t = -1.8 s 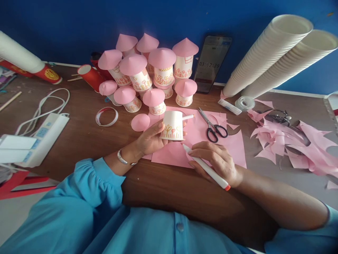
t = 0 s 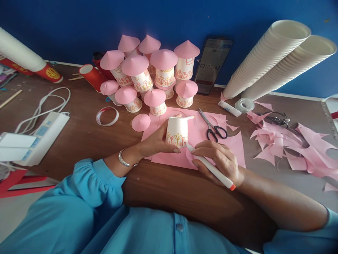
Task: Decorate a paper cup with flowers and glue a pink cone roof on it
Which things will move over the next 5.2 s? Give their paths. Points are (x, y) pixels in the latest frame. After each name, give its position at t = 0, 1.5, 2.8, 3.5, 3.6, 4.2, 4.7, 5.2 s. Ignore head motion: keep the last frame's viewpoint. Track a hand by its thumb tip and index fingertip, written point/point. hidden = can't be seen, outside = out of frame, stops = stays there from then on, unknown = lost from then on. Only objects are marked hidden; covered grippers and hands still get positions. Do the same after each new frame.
left hand: (181, 152)/(183, 115) (186, 154)/(181, 111) (187, 156)/(184, 114) (188, 159)/(184, 113) (188, 159)/(184, 113) (179, 148)/(183, 115) (180, 147)/(186, 121) (181, 148)/(185, 123)

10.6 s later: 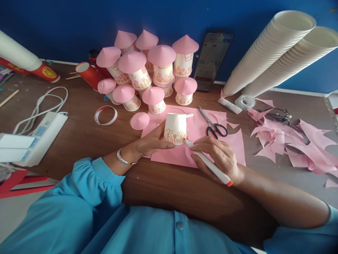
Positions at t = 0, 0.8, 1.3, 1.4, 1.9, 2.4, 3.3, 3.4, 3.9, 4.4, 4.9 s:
white marker with red end: (209, 164) (208, 166) (207, 168) (210, 169) (208, 171) (210, 168) (208, 166) (207, 166) (209, 163) (210, 168) (208, 166)
right hand: (194, 153)/(192, 151) (192, 155)/(190, 153) (191, 158)/(189, 155) (192, 159)/(190, 157) (191, 162)/(189, 160) (193, 158)/(190, 156) (191, 155)/(190, 153) (192, 155)/(190, 153) (194, 152)/(192, 151) (193, 156)/(191, 155) (192, 156)/(190, 153)

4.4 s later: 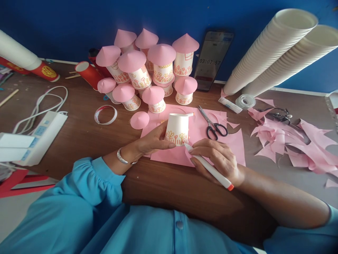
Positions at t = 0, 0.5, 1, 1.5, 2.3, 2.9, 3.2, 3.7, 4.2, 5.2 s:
white marker with red end: (210, 167) (208, 166) (209, 171) (208, 167) (206, 165) (207, 161) (200, 165) (215, 164) (208, 170) (207, 167)
left hand: (178, 146)/(187, 124) (178, 148)/(187, 122) (178, 148)/(187, 123) (180, 147)/(185, 121) (180, 148)/(185, 121) (176, 141)/(184, 120) (178, 150)/(184, 127) (175, 143)/(183, 125) (175, 142)/(182, 130) (175, 143)/(183, 131)
right hand: (193, 156)/(191, 154) (192, 155)/(189, 153) (192, 161)/(190, 160) (192, 157)/(190, 154) (192, 155)/(188, 152) (192, 160)/(190, 148) (184, 163)/(180, 153) (196, 153)/(197, 149) (190, 154)/(190, 155) (190, 152)/(189, 153)

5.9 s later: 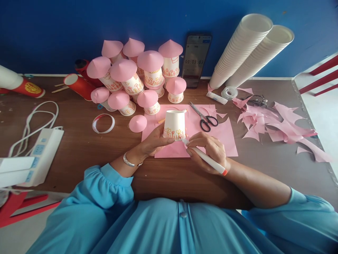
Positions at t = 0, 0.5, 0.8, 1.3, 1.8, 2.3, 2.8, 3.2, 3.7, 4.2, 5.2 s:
left hand: (176, 140)/(181, 128) (178, 142)/(182, 126) (179, 143)/(182, 126) (174, 137)/(178, 122) (180, 149)/(183, 122) (177, 143)/(181, 127) stops

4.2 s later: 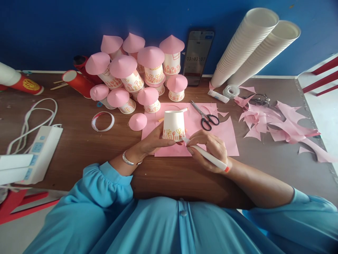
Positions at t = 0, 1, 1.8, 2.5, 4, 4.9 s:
white marker with red end: (206, 155) (208, 155) (206, 156) (207, 155) (202, 142) (206, 146)
left hand: (178, 143)/(184, 130) (176, 143)/(182, 124) (176, 142)/(181, 125) (175, 140)/(180, 122) (176, 145)/(187, 126) (177, 141)/(182, 126)
right hand: (190, 147)/(189, 147) (192, 149)/(190, 149) (189, 152)/(188, 150) (191, 151)/(191, 145) (190, 140)/(184, 138) (192, 148)/(187, 134)

